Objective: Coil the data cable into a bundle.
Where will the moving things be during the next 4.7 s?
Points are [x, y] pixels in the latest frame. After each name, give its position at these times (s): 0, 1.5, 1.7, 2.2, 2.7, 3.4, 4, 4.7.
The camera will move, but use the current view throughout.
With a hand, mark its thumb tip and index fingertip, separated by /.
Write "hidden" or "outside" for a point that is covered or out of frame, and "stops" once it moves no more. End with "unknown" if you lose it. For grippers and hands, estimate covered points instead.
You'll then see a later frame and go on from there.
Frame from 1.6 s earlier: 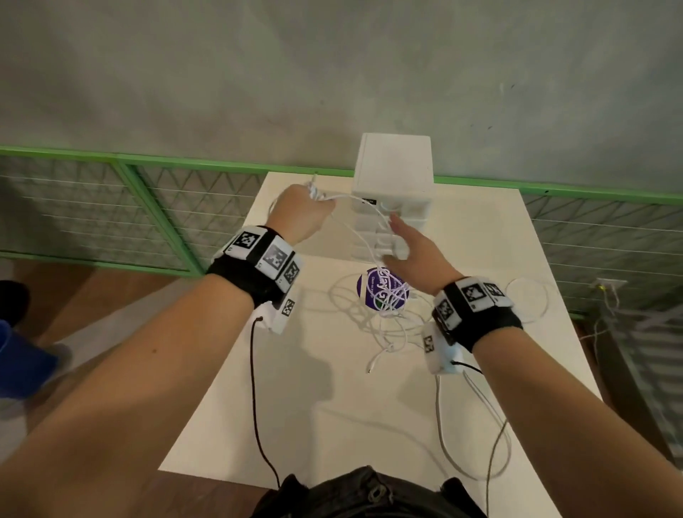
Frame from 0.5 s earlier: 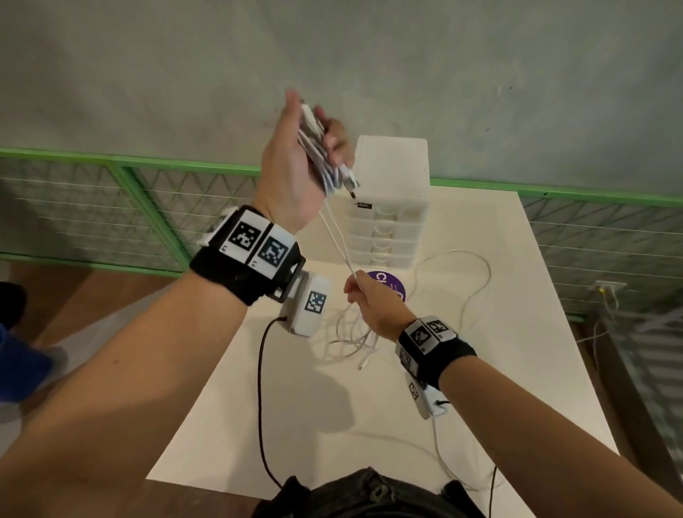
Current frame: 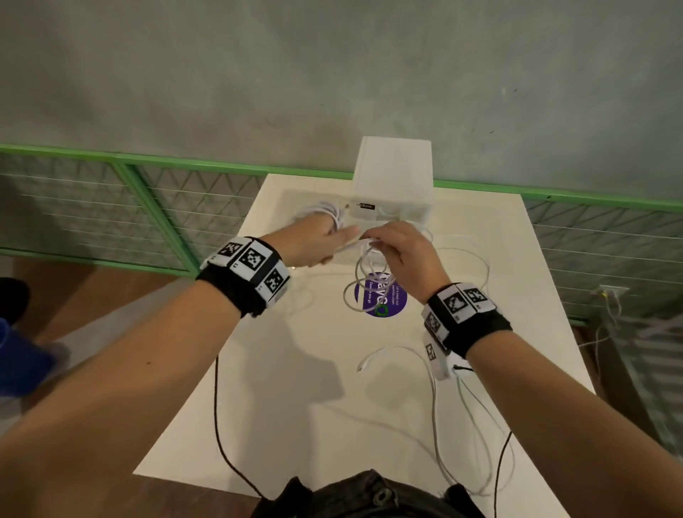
white data cable bundle: [331, 218] [346, 251] [343, 257] [218, 184] [319, 221] [252, 193] [319, 210] [324, 233]
left hand: [362, 233]/[329, 254] [347, 264]/[335, 275] [344, 262]/[331, 274] [236, 180]/[225, 186] [342, 222]/[322, 236] [274, 202]/[272, 207] [336, 224]/[329, 226] [337, 242]/[328, 244]
right hand: [377, 240]/[366, 236] [359, 264]/[370, 255] [362, 265]/[396, 236] [422, 285]/[420, 302] [366, 263]/[378, 222] [441, 312]/[449, 313] [381, 273]/[379, 260] [374, 270]/[401, 261]

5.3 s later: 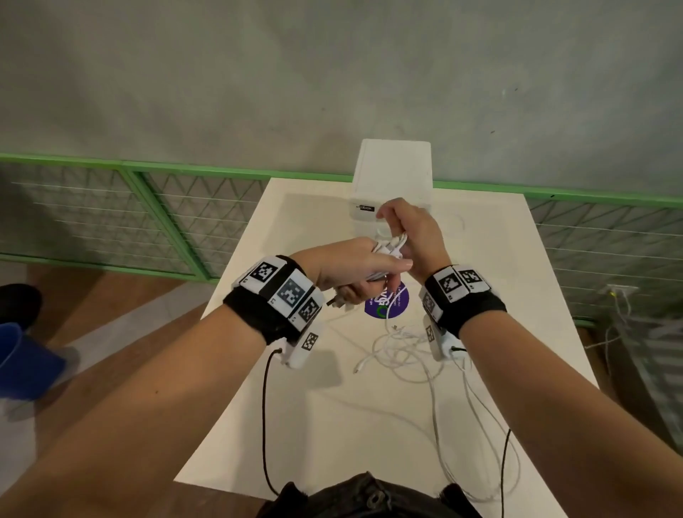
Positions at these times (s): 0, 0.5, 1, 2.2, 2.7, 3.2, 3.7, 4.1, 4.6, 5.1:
white data cable bundle: [388, 251] [374, 209] [340, 172] [355, 250] [327, 175] [318, 208] [365, 250] [330, 221] [338, 217] [373, 208]
left hand: [409, 262]/[389, 288] [387, 172]/[397, 228] [324, 111]/[358, 160] [378, 229]/[356, 268] [301, 121]/[355, 155] [355, 238]/[337, 236] [378, 259]/[359, 278] [349, 203]/[338, 238] [362, 209]/[349, 236] [399, 187]/[390, 223]
right hand: [388, 215]/[383, 216] [372, 255]/[365, 257] [369, 271]/[359, 273] [386, 273]/[391, 272] [361, 295]/[364, 300] [349, 274]/[351, 277] [379, 242]/[377, 239] [371, 260]/[393, 212] [350, 259]/[388, 217] [417, 310]/[414, 325]

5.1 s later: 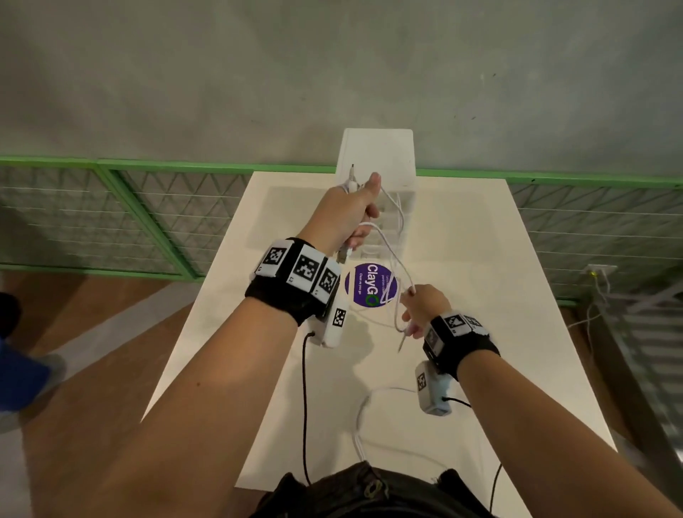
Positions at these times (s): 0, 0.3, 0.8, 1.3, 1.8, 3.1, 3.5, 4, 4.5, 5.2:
white data cable bundle: [356, 197] [361, 250] [357, 215] [371, 217] [369, 204] [322, 213] [311, 205] [238, 174] [248, 162] [293, 199]
left hand: [380, 173]/[373, 210] [386, 281]/[366, 259] [350, 187]/[372, 186] [386, 208]/[393, 231] [397, 192]/[399, 219] [357, 231]/[329, 233] [345, 212]/[320, 228] [283, 172]/[264, 190] [286, 158]/[270, 168] [340, 198]/[313, 212]
right hand: [404, 297]/[402, 311] [441, 241]/[437, 237] [412, 301]/[426, 279] [374, 251]/[410, 204] [374, 237]/[365, 235] [380, 250]/[395, 231] [388, 240]/[386, 242] [446, 280]/[438, 285] [449, 279]/[452, 282] [357, 249]/[357, 249]

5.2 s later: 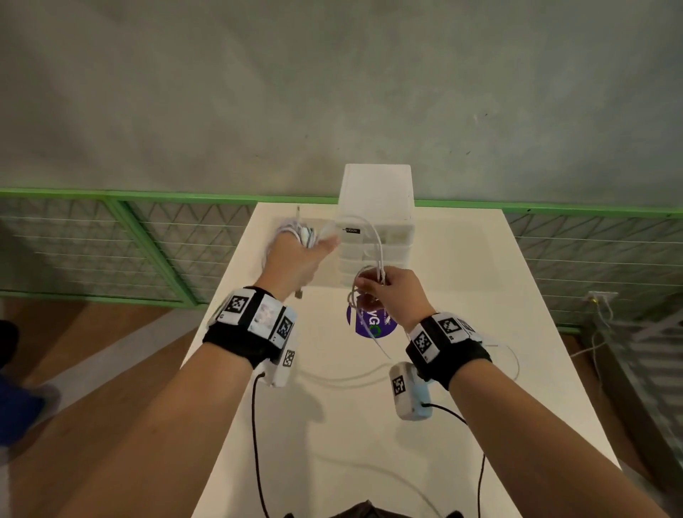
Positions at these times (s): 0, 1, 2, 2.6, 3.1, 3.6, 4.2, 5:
white data cable bundle: [297, 235] [327, 269] [315, 259] [300, 260] [290, 263] [313, 251] [219, 247] [303, 240]
left hand: [342, 234]/[316, 247] [349, 284]/[336, 285] [341, 275]/[327, 280] [323, 274]/[313, 285] [312, 279]/[301, 289] [335, 271]/[324, 284] [247, 260]/[240, 275] [336, 253]/[310, 252]
right hand: [359, 282]/[359, 283] [355, 284]/[357, 278] [379, 276]/[358, 261] [411, 300]/[397, 273] [433, 285]/[418, 281] [385, 291]/[359, 284] [467, 299]/[462, 302] [381, 280]/[384, 267]

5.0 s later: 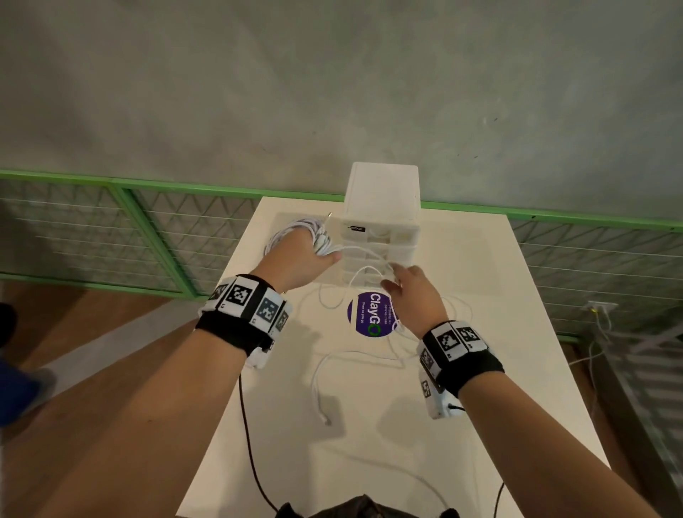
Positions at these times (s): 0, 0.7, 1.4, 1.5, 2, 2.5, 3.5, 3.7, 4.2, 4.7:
white data cable bundle: [309, 235] [340, 280] [333, 218] [306, 207] [322, 253] [323, 260] [314, 244] [298, 237] [292, 248] [345, 278]
left hand: [342, 250]/[316, 248] [364, 308]/[342, 300] [358, 206]/[356, 204] [343, 197]/[342, 190] [368, 285]/[330, 287] [350, 269]/[329, 277] [292, 193]/[333, 227] [273, 189]/[312, 206] [340, 260]/[314, 278] [368, 273]/[350, 301]
right hand: [385, 279]/[388, 266] [409, 258]/[404, 257] [328, 328]/[337, 326] [329, 330]/[335, 325] [384, 287]/[361, 279] [396, 296]/[399, 295] [362, 326]/[354, 323] [356, 338]/[340, 335] [345, 294]/[339, 292] [374, 284]/[370, 289]

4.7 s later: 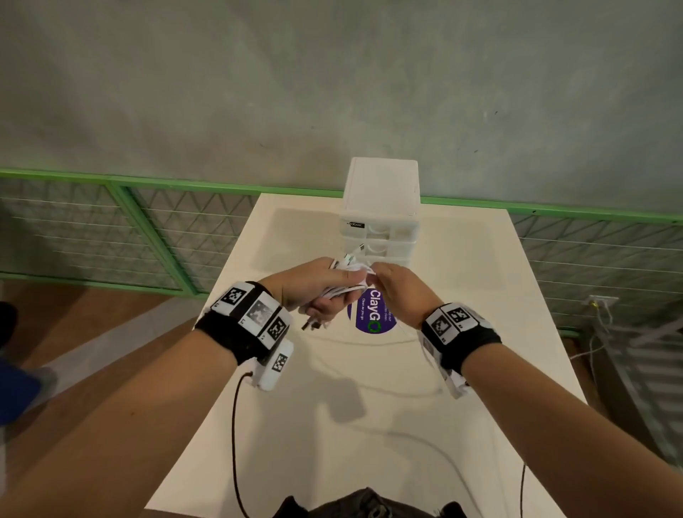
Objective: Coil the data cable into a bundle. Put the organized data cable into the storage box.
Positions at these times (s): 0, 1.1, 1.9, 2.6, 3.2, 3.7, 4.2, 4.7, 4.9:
white data cable bundle: [344, 276] [299, 251] [343, 281] [326, 273] [332, 266] [351, 257] [379, 258] [412, 249] [432, 257]
left hand: [367, 270]/[349, 299] [341, 264]/[316, 286] [364, 310]/[344, 305] [335, 261]/[332, 262] [330, 253]/[329, 237] [340, 244]/[340, 230] [381, 245]/[381, 235] [412, 230]/[414, 221] [397, 228]/[401, 232]
right hand: [373, 281]/[369, 286] [364, 302]/[348, 295] [365, 293]/[337, 263] [326, 299]/[338, 257] [327, 278]/[337, 252] [349, 242]/[357, 233] [396, 220]/[387, 232] [423, 208]/[412, 218] [423, 219]/[422, 233]

